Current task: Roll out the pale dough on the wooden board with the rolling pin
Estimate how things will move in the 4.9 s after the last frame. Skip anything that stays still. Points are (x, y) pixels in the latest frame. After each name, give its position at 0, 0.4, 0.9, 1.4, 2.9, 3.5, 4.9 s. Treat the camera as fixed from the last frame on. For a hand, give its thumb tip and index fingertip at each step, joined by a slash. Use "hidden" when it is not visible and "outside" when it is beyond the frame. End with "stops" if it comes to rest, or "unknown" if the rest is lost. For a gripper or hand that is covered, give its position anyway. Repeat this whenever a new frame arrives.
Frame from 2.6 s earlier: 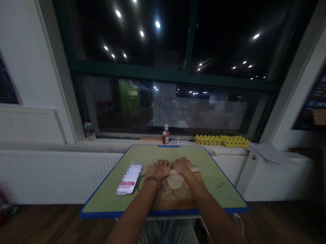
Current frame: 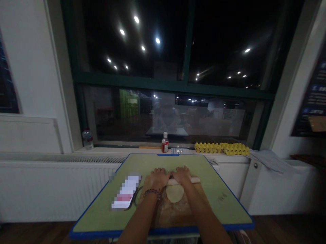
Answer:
wooden rolling pin: (176, 182) (176, 184) (178, 189) (179, 196) stops
right hand: (172, 172)/(176, 173) (174, 177)/(173, 178) (175, 181)/(173, 179) (175, 201)/(173, 189) (197, 185)/(194, 180) (197, 183)/(193, 181) (199, 185)/(196, 178)

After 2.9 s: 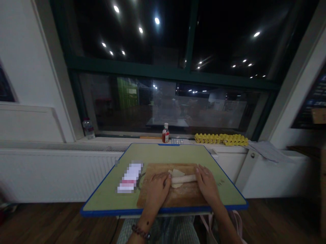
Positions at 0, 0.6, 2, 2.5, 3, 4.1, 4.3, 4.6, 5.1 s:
left hand: (169, 176)/(171, 178) (165, 177)/(166, 167) (166, 176)/(167, 172) (166, 176)/(166, 174) (166, 178)/(166, 176) (170, 181)/(170, 173) (170, 181)/(170, 173) (172, 181)/(171, 170) (172, 177)/(172, 168)
right hand: (197, 172)/(194, 168) (196, 171)/(193, 169) (199, 172)/(195, 166) (192, 171)/(191, 171) (197, 180)/(194, 178) (191, 179)/(187, 173) (189, 178)/(187, 173) (185, 172)/(184, 168) (183, 169)/(182, 167)

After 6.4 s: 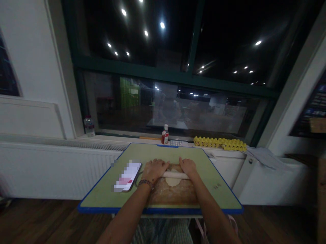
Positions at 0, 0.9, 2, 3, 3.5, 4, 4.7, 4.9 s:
right hand: (178, 162)/(181, 160) (179, 158)/(179, 162) (177, 154)/(176, 152) (174, 158)/(174, 160) (175, 162)/(175, 162) (176, 161)/(176, 163) unknown

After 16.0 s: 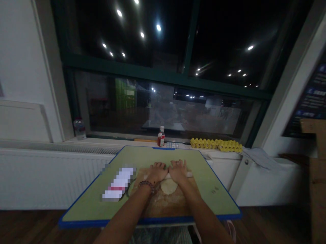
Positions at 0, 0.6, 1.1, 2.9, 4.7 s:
left hand: (167, 170)/(166, 170) (167, 170)/(165, 165) (165, 166)/(159, 158) (169, 176)/(170, 168) (165, 166)/(160, 165)
right hand: (171, 167)/(171, 163) (167, 172)/(166, 168) (171, 163)/(176, 158) (171, 169)/(171, 165) (176, 160)/(178, 160)

